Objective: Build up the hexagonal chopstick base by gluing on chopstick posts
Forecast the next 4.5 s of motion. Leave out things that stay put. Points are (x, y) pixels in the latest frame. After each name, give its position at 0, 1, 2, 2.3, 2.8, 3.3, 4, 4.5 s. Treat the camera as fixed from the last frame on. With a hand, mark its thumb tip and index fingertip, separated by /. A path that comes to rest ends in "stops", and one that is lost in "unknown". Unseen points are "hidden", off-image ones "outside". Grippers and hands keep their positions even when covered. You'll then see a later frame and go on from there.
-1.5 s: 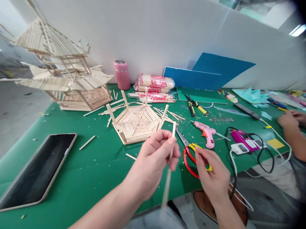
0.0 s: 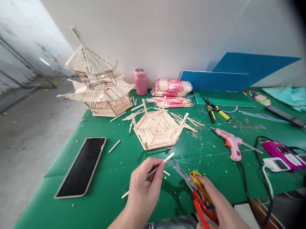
red and yellow scissors: (194, 188) (194, 191) (198, 194) (198, 195) (198, 196) (197, 195) stops
long wooden chopstick: (148, 175) (160, 178) (165, 180) (165, 183) (165, 185) stops
left hand: (163, 166)/(165, 168) (174, 173)/(176, 180) (180, 176)/(185, 185) (181, 176)/(186, 185) (182, 176)/(187, 187) (182, 176)/(187, 192) (184, 179)/(187, 199) (181, 178)/(185, 192)
right hand: (204, 217)/(194, 177) (195, 215)/(192, 187) (197, 212)/(194, 196) (199, 218)/(194, 199) (199, 218)/(193, 197) (197, 215)/(192, 191) (197, 216)/(191, 190) (195, 211)/(190, 186)

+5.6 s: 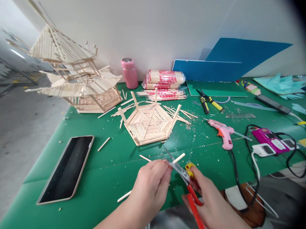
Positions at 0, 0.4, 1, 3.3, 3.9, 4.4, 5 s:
red and yellow scissors: (187, 180) (190, 183) (189, 178) (200, 156) stops
long wooden chopstick: (152, 177) (154, 181) (155, 179) (105, 202) (128, 187) (145, 187) (150, 185)
short chopstick piece: hidden hidden hidden (200, 165) (162, 154) (164, 164) (165, 162)
left hand: (170, 167)/(170, 184) (173, 171)/(175, 181) (172, 168)/(176, 177) (147, 186)/(153, 193) (151, 167)/(156, 164) (164, 161)/(167, 169) (164, 164)/(169, 169)
right hand: (188, 197)/(183, 183) (190, 200)/(185, 188) (189, 195)/(187, 182) (202, 162)/(205, 182) (165, 157)/(161, 156) (166, 162)/(163, 166) (166, 166)/(162, 160)

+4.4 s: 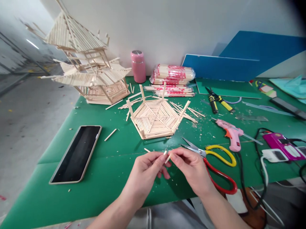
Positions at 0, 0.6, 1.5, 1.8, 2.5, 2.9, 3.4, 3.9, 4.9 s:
red and yellow scissors: (206, 155) (206, 155) (206, 155) (206, 155) (206, 155) (206, 155) (206, 155) (205, 155) (206, 183)
long wooden chopstick: (149, 178) (154, 177) (155, 180) (157, 183) (160, 182) (158, 177) (152, 173) (149, 171) (149, 170)
short chopstick piece: (168, 158) (171, 156) (172, 157) (174, 157) (178, 157) (175, 156) (200, 131) (201, 137) (201, 137)
left hand: (170, 155)/(172, 163) (170, 159)/(174, 163) (171, 161)/(173, 169) (174, 160)/(176, 175) (176, 161)/(178, 166) (173, 160)/(176, 166) (168, 169)/(174, 172) (165, 165)/(169, 169) (163, 157)/(163, 166)
right hand: (171, 156)/(168, 160) (171, 160)/(168, 154) (172, 162)/(169, 159) (175, 156)/(175, 162) (177, 150)/(177, 156) (176, 151)/(173, 153) (201, 133)/(199, 130) (222, 162)/(220, 157) (205, 200)/(199, 172)

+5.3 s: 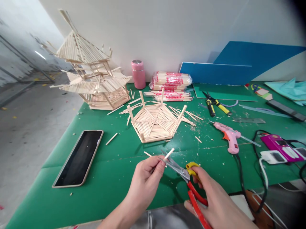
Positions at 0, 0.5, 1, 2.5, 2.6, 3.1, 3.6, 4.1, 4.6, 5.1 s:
red and yellow scissors: (189, 178) (189, 177) (187, 181) (186, 178) (186, 178) (186, 178) (186, 181) (186, 184) (186, 181) (187, 181)
left hand: (165, 161)/(169, 172) (166, 164)/(168, 177) (166, 169)/(167, 184) (166, 168)/(168, 180) (166, 169)/(169, 181) (166, 167)/(168, 178) (170, 167)/(172, 179) (169, 170)/(172, 178) (171, 172)/(174, 181) (171, 167)/(173, 176)
right hand: (191, 198)/(191, 171) (186, 197)/(187, 173) (188, 199)/(183, 177) (185, 195)/(182, 178) (185, 195)/(183, 175) (184, 194)/(184, 179) (186, 196)/(184, 187) (185, 199)/(181, 183) (185, 200)/(183, 181) (188, 195)/(186, 186)

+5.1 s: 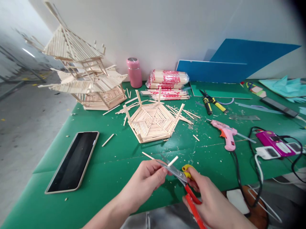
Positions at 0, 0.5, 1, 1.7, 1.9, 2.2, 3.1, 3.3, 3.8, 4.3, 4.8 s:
red and yellow scissors: (185, 181) (186, 177) (201, 160) (204, 159) stops
long wooden chopstick: (155, 179) (153, 180) (127, 177) (143, 190) (141, 195) (136, 195) (131, 184) (138, 178) (156, 164) (188, 134) (186, 136)
short chopstick piece: hidden hidden hidden hidden hidden (183, 182) (191, 134) (195, 138) stops
left hand: (170, 167)/(171, 176) (165, 172)/(169, 174) (138, 164)/(140, 166) (165, 188)/(166, 202) (162, 193)/(167, 202) (157, 192)/(161, 202) (150, 183)/(156, 177) (156, 184)/(161, 175) (180, 178)/(177, 173) (139, 147)/(136, 140) (147, 142)/(145, 138)
right hand: (187, 195)/(185, 186) (189, 199)/(186, 172) (204, 171)/(204, 156) (176, 177)/(183, 190) (175, 181)/(185, 194) (187, 170)/(196, 186) (193, 138)/(190, 136) (196, 143)/(192, 138) (185, 179)/(179, 175) (207, 144)/(205, 143) (205, 144)/(203, 142)

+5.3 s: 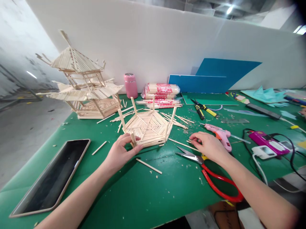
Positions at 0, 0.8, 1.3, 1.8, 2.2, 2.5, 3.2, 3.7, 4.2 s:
short chopstick piece: (190, 141) (175, 144) (145, 149) (141, 136) (140, 130) (139, 129) (137, 130) (138, 131) (141, 134)
left hand: (143, 145)/(140, 142) (138, 149)/(139, 150) (138, 147)/(135, 154) (138, 137)/(131, 146) (138, 132)/(131, 140) (137, 131)/(129, 140) (140, 134)/(133, 139) (140, 134)/(134, 139) (139, 137)/(135, 142)
right hand: (193, 141)/(190, 142) (176, 146)/(175, 142) (148, 152)/(145, 148) (146, 138)/(141, 135) (144, 132)/(140, 128) (143, 132)/(138, 127) (142, 132)/(137, 129) (142, 132)/(137, 129) (143, 136)/(138, 131)

